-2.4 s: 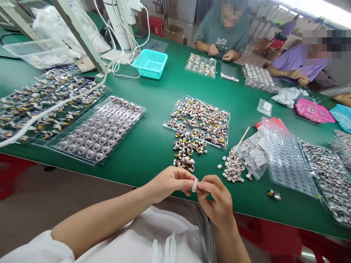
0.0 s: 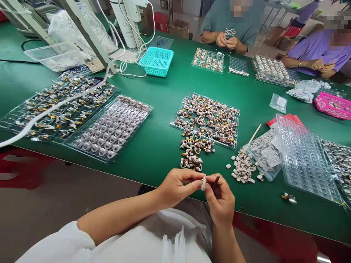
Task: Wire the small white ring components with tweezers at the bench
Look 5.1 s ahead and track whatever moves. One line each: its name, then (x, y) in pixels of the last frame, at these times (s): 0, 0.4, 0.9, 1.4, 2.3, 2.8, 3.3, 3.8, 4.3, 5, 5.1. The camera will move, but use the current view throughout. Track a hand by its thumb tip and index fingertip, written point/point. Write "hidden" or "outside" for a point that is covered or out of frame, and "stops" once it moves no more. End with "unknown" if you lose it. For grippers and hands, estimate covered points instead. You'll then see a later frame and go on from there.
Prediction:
white ring component with wires: (203, 183) (204, 184) (202, 183) (198, 178) (200, 182) (200, 182) (203, 177) (203, 171) (205, 179) (206, 191) (206, 190)
metal tweezers: (215, 183) (215, 182) (214, 182) (255, 200) (233, 188) (238, 208) (257, 200) (224, 187) (216, 193) stops
left hand: (204, 183)/(208, 179) (205, 187)/(207, 178) (205, 185)/(205, 180) (201, 178)/(199, 176) (203, 183)/(201, 181) (204, 184)/(201, 183) (204, 179)/(203, 179) (204, 172)/(205, 173) (209, 180)/(210, 176) (207, 187)/(208, 187) (207, 188)/(208, 185)
right hand: (206, 185)/(206, 181) (206, 184)/(204, 181) (204, 183)/(203, 180) (248, 198)/(234, 187) (226, 188)/(222, 185) (221, 202)/(218, 195) (246, 194)/(240, 187) (213, 186)/(211, 179) (207, 186)/(206, 179) (207, 194)/(206, 192) (206, 194)/(207, 192)

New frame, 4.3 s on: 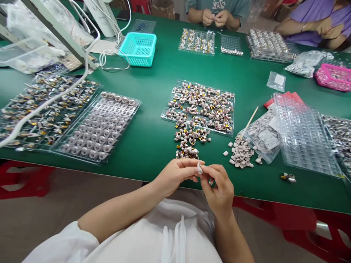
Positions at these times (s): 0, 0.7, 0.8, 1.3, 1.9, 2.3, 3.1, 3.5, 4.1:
white ring component with wires: (200, 169) (201, 180) (201, 180) (199, 169) (199, 173) (198, 174) (198, 171) (197, 176) (197, 173)
metal tweezers: (212, 181) (212, 182) (211, 180) (211, 171) (213, 179) (213, 178) (216, 180) (214, 179) (211, 178)
left hand: (203, 169)/(205, 165) (201, 177)/(203, 177) (201, 178)/(203, 175) (199, 168)/(200, 166) (200, 173)/(200, 168) (201, 174)/(200, 169) (200, 170)/(202, 164) (199, 171)/(200, 176) (197, 168)/(198, 172)
right hand: (203, 175)/(200, 169) (203, 183)/(201, 182) (203, 184)/(202, 182) (200, 172)/(202, 173) (204, 176)/(204, 176) (205, 177)/(205, 174) (208, 174)/(206, 170) (202, 176)/(198, 176) (202, 177)/(199, 176)

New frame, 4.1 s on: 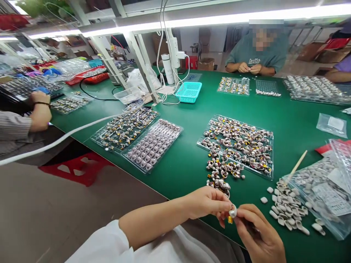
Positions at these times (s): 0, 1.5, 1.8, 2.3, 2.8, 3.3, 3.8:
white ring component with wires: (233, 213) (234, 210) (229, 208) (227, 211) (228, 219) (228, 214) (227, 208)
metal tweezers: (250, 226) (249, 216) (243, 216) (233, 240) (258, 224) (252, 218) (250, 221)
left hand: (234, 207)/(233, 213) (234, 216)/(233, 207) (229, 212)/(233, 208) (223, 207)/(231, 209) (226, 215)/(239, 218) (227, 211)/(241, 215) (227, 206)/(231, 205)
right hand: (237, 220)/(235, 218) (232, 216)/(234, 208) (237, 216)/(234, 206) (234, 226)/(233, 220) (241, 220)/(234, 217) (235, 214)/(233, 218) (234, 213)/(233, 216)

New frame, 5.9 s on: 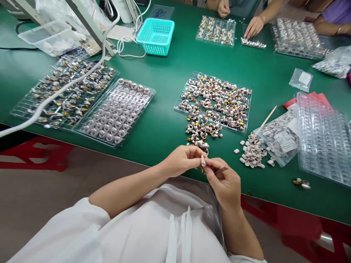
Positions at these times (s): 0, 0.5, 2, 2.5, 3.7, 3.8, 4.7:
metal tweezers: (218, 171) (213, 165) (214, 160) (214, 165) (205, 176) (206, 177) (204, 181)
right hand: (206, 167)/(202, 162) (206, 166)/(203, 165) (207, 163)/(206, 166) (208, 163)/(206, 167) (209, 173)/(204, 170) stops

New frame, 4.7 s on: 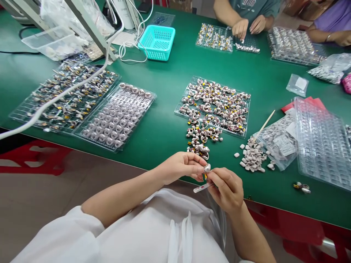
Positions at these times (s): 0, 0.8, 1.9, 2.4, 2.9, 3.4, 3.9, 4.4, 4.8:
metal tweezers: (205, 186) (202, 183) (217, 174) (218, 168) (220, 170) (222, 168) (221, 168) (223, 168) (219, 170)
left hand: (208, 171)/(206, 167) (209, 169)/(207, 171) (210, 162)/(208, 163) (209, 163)/(211, 158) (211, 165)/(211, 161) (210, 165)/(214, 159) (208, 167)/(211, 162) (209, 171)/(213, 164) (211, 173)/(211, 172)
right hand: (209, 180)/(205, 174) (211, 180)/(203, 174) (211, 172)/(205, 171) (209, 169)/(206, 172) (210, 169)/(208, 169) (212, 167)/(211, 167) (211, 168)/(209, 167) (213, 168)/(213, 168) (208, 175)/(209, 167)

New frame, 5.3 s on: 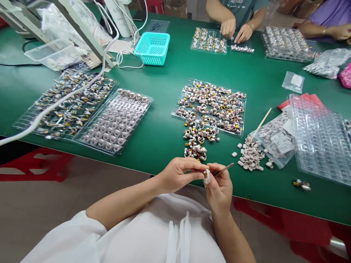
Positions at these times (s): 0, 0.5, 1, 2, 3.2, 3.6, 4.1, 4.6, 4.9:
white ring component with wires: (207, 177) (208, 176) (202, 170) (208, 164) (206, 163) (208, 162) (210, 164) (203, 161) (202, 164)
metal tweezers: (220, 172) (222, 173) (231, 175) (232, 189) (275, 187) (261, 175) (230, 183) (219, 170) (223, 170)
small white cap: hidden hidden hidden hidden hidden (249, 169) (217, 176) (207, 168) (209, 168)
left hand: (207, 176)/(211, 170) (207, 175)/(210, 172) (206, 171)/(206, 171) (211, 164)/(211, 164) (209, 162)/(209, 163) (210, 162)/(210, 164) (213, 162)/(213, 161) (206, 161)/(206, 159) (206, 162)/(207, 161)
right hand: (209, 173)/(211, 166) (209, 175)/(211, 168) (222, 176)/(213, 171) (223, 185)/(220, 171) (265, 185)/(260, 174) (250, 170)/(248, 169) (222, 178)/(221, 180) (209, 171)/(207, 166) (211, 170)/(211, 165)

